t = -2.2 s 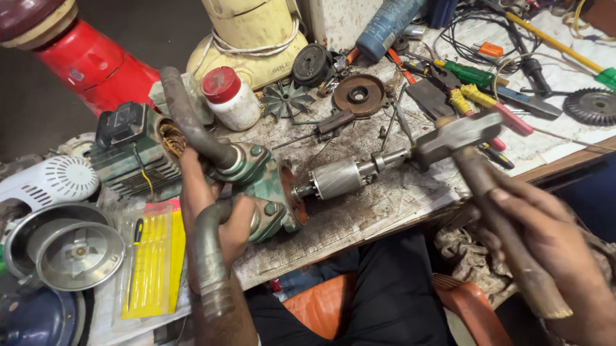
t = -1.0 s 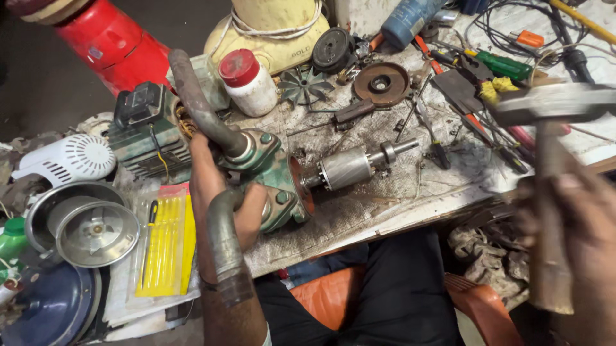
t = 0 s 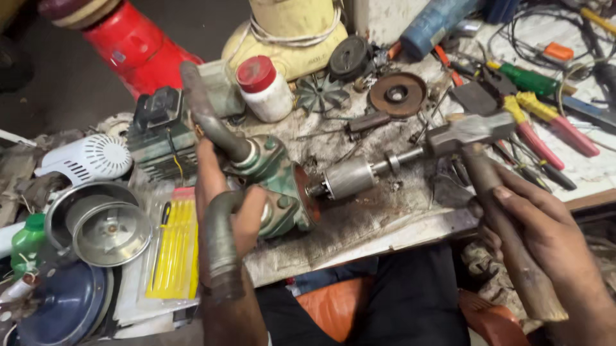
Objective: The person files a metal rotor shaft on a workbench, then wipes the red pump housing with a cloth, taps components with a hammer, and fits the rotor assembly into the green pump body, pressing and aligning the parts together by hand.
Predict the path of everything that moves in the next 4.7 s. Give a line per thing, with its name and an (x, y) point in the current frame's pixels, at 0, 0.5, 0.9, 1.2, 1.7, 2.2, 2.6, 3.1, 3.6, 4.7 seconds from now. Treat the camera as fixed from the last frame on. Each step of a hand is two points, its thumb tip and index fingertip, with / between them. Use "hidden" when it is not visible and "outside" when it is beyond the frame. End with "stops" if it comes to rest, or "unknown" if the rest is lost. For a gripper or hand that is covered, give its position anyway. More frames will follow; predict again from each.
wooden-handled hammer: (492, 197) (495, 181) (492, 181) (490, 174) (452, 173) (471, 159) (445, 171) (440, 167) hidden (550, 79)
green pump body with pipes and rotor shaft: (279, 187) (290, 186) (272, 188) (251, 204) (249, 203) (245, 203) (239, 203) (234, 206) (237, 208) (258, 197)
left hand: (258, 186)/(218, 126) (263, 154)/(252, 161) (198, 119)/(232, 151) (181, 132)/(211, 164) (187, 135)/(213, 169) (183, 143)/(213, 176) (177, 146)/(208, 172) (180, 147)/(208, 179) (184, 148)/(211, 177) (154, 175)/(193, 207)
right hand: (502, 196)/(486, 165) (494, 178)/(492, 147) (481, 181)/(488, 151) (484, 175)/(484, 146) (457, 172)/(448, 141) (482, 160)/(469, 129) (467, 175)/(450, 147) (466, 166)/(450, 141) (518, 172)/(507, 137) (532, 145)/(528, 105)

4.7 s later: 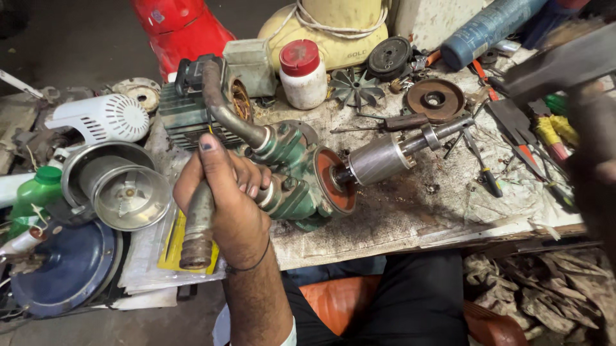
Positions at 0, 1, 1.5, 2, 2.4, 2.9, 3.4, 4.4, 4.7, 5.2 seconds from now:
wooden-handled hammer: (592, 106) (596, 95) (518, 141) (512, 170) (492, 139) stops
green pump body with pipes and rotor shaft: (298, 178) (283, 180) (282, 181) (308, 175) (327, 177) (334, 174) (341, 167) (339, 170) (341, 169) (309, 192)
left hand: (202, 139)/(231, 178) (175, 147)/(201, 181) (178, 153)/(205, 187) (235, 142)/(257, 185) (296, 138)/(305, 179) (321, 107)/(316, 146) (330, 106)/(321, 144) (330, 148)/(298, 114) (329, 155)/(316, 142) (294, 126)/(285, 137)
right hand: (553, 167)/(552, 129) (554, 167)/(556, 127) (523, 153)/(522, 126) (506, 161)/(499, 122) (477, 181)/(473, 165) (423, 205)/(422, 157) (423, 201)/(425, 137) (443, 190)/(447, 138) (460, 189)/(460, 149) (466, 199)/(460, 200)

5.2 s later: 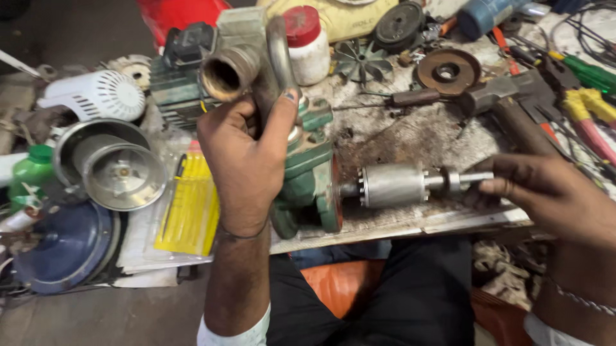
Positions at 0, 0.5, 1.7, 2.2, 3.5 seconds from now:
green pump body with pipes and rotor shaft: (308, 173) (300, 169) (304, 165) (309, 161) (338, 155)
left hand: (289, 100)/(281, 112) (293, 80)/(284, 99) (300, 67)/(289, 94) (304, 67)/(294, 93) (292, 188)/(290, 169)
right hand: (477, 183)/(470, 183) (437, 174)/(431, 153) (402, 174)/(412, 103) (402, 194)/(409, 110) (427, 183)/(429, 114)

